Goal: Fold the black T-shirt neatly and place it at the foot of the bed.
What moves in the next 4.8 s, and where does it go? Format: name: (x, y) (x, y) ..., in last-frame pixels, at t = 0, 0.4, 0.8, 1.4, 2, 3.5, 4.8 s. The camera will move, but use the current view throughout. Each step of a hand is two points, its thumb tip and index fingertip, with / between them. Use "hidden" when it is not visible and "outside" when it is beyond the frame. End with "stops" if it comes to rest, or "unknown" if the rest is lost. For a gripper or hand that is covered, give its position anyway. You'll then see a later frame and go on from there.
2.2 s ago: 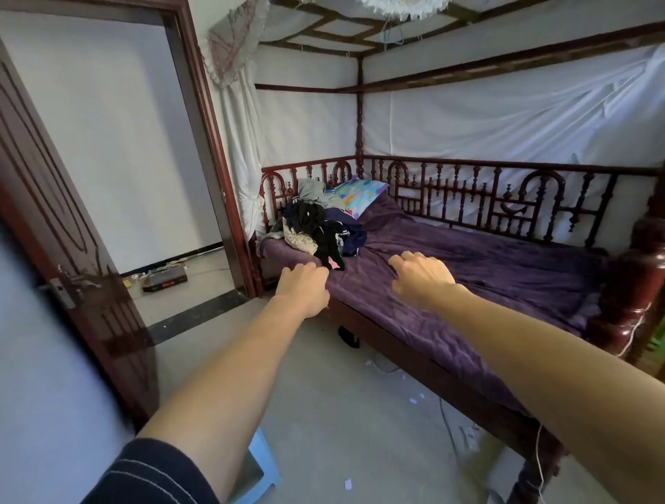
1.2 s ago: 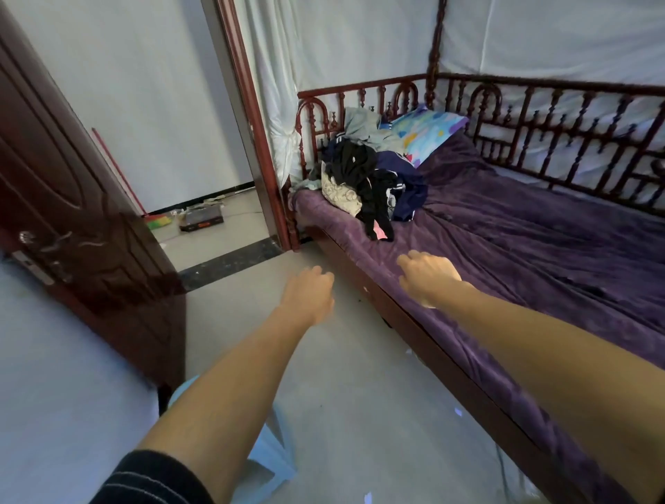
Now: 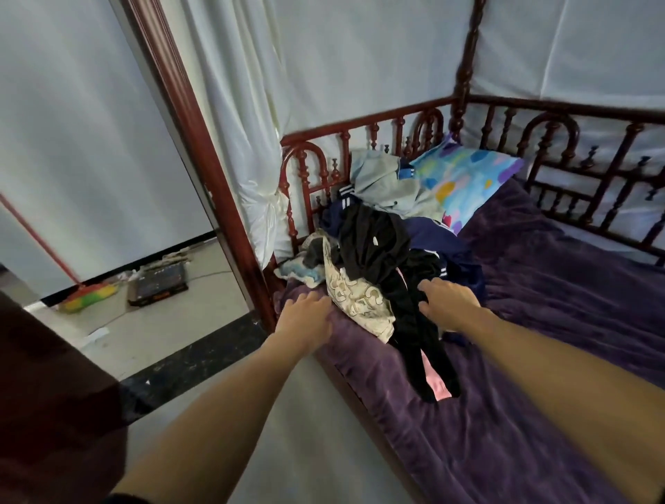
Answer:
black T-shirt: (372, 242) (372, 242) (372, 242) (376, 242) (355, 201) (353, 183) (557, 341)
left hand: (329, 318)/(327, 302) (302, 259)/(302, 252) (326, 241)/(330, 235) (367, 236)/(372, 234) (370, 165)/(362, 158) (368, 114)/(381, 99) outside
right hand: (420, 298)/(421, 285) (372, 258)/(375, 250) (378, 247)/(387, 245) (410, 260)/(405, 259) (429, 190)/(426, 192) (400, 172)/(419, 169) outside

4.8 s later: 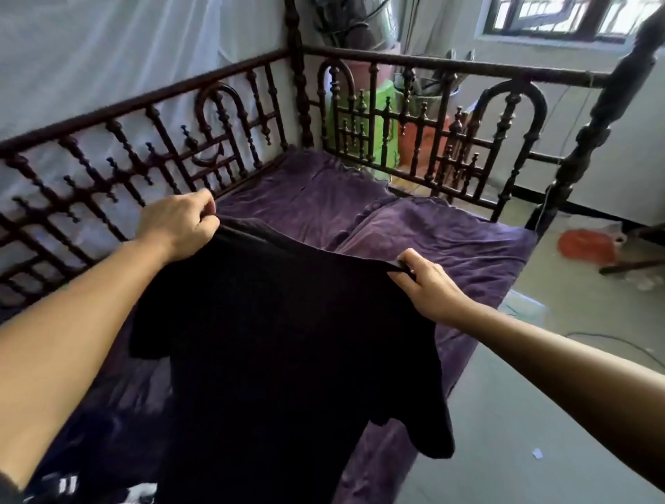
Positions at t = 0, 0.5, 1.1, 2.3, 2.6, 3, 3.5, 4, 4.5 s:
black T-shirt: (286, 364) (378, 284) (405, 290) (374, 278) (376, 285) (376, 285) (384, 288) (394, 295) (397, 297)
left hand: (214, 213)/(209, 213) (343, 193)/(352, 192) (363, 228)/(365, 227) (292, 308)/(281, 301) (354, 327)/(349, 322) (376, 367)/(372, 350) (412, 371)/(400, 364) (401, 367)/(395, 367) (383, 384)/(380, 386)
right hand: (389, 273)/(401, 273) (457, 242)/(464, 242) (461, 243)/(464, 240) (358, 212)/(365, 207) (383, 252)/(381, 249) (470, 334)/(443, 319) (462, 273)/(452, 276) (485, 290)/(478, 297) (469, 280)/(461, 284)

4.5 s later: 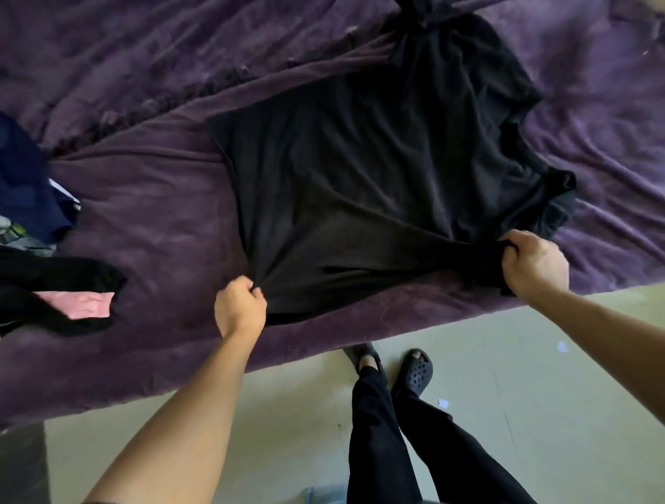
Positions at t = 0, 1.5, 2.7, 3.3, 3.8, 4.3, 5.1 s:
black T-shirt: (390, 187) (377, 158) (390, 130) (437, 119) (342, 120) (320, 146) (270, 133)
left hand: (254, 291)/(252, 289) (256, 135)/(261, 123) (384, 66)/(357, 45) (423, 28)/(415, 1) (297, 161)/(294, 155) (268, 193)/(246, 202) (200, 212)/(185, 208)
right hand: (513, 247)/(499, 239) (502, 27)/(493, 26) (478, 0)/(490, 9) (542, 97)/(556, 99) (403, 54)/(405, 48) (387, 128)/(399, 110) (278, 107)/(283, 70)

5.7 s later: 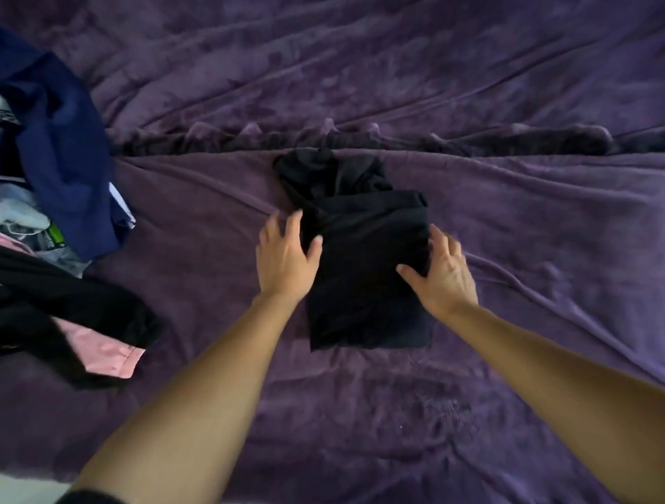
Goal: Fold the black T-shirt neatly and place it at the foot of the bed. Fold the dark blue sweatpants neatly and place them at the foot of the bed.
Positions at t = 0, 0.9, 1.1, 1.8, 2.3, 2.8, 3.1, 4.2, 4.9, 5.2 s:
black T-shirt: (364, 260) (452, 343) (571, 376) outside outside outside stops
dark blue sweatpants with white stripes: (57, 156) (57, 156) (57, 156) (57, 156) (57, 156) (57, 156) (57, 156) (57, 156) (57, 156) outside
left hand: (319, 237)/(297, 210) (409, 269)/(412, 278) (528, 281)/(510, 284) outside outside outside outside outside outside outside
right hand: (400, 266)/(431, 227) (488, 340)/(504, 317) (629, 375)/(636, 351) outside outside outside outside outside outside outside

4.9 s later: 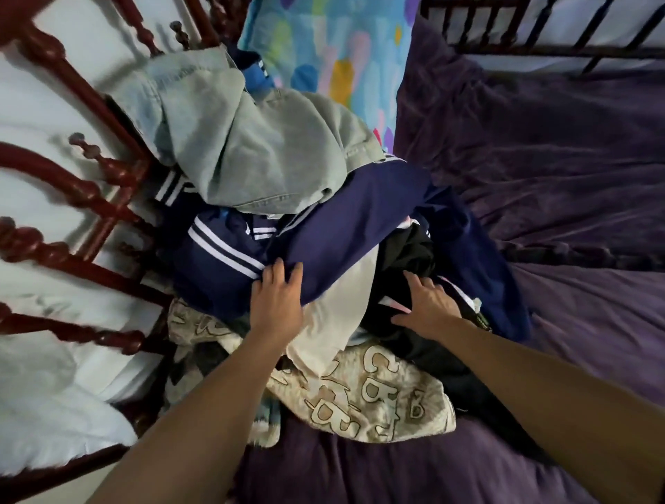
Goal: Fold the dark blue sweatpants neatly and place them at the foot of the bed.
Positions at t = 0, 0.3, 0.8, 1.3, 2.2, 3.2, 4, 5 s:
dark blue sweatpants with white stripes: (338, 234) (345, 227) (352, 265) (471, 239) (566, 174) (385, 285) (543, 484) hidden
left hand: (299, 301)/(295, 264) (295, 274)/(293, 273) (354, 389)/(315, 386) (555, 223)/(545, 253) (489, 119)/(478, 129) (113, 223)/(178, 320) unknown
right hand: (394, 318)/(407, 277) (409, 346)/(413, 321) (402, 315)/(391, 299) outside unknown

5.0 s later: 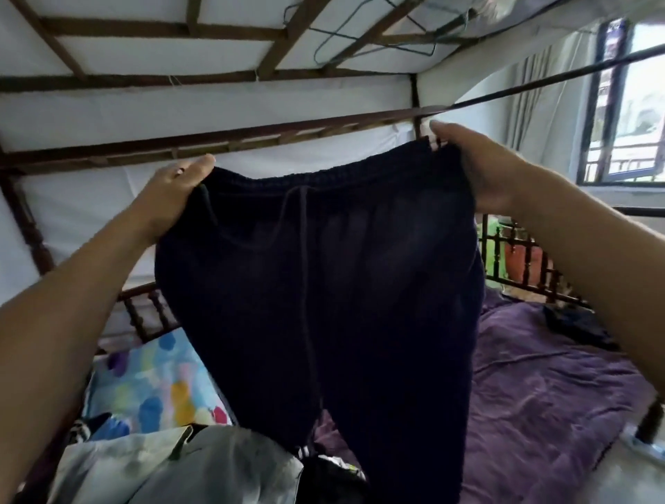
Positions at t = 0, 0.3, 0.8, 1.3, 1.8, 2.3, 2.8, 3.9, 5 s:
dark blue sweatpants with white stripes: (332, 312) (370, 368) (430, 384) (485, 410) (527, 424) (523, 456) (509, 447) (509, 447) (502, 438)
left hand: (211, 156)/(215, 186) (330, 262)/(319, 219) (435, 243)/(424, 257) (481, 288)/(482, 278) (511, 288)/(512, 285) (495, 324)/(492, 323) (427, 412)/(421, 414) (455, 434)/(450, 435) (579, 426)/(582, 426)
right hand: (428, 134)/(408, 163) (455, 264)/(458, 261) (544, 297)/(551, 313) (585, 309)/(589, 322) (605, 318)/(606, 325) (576, 336)/(580, 336) (488, 362)/(486, 364) (534, 401)/(527, 400) (632, 366)/(635, 370)

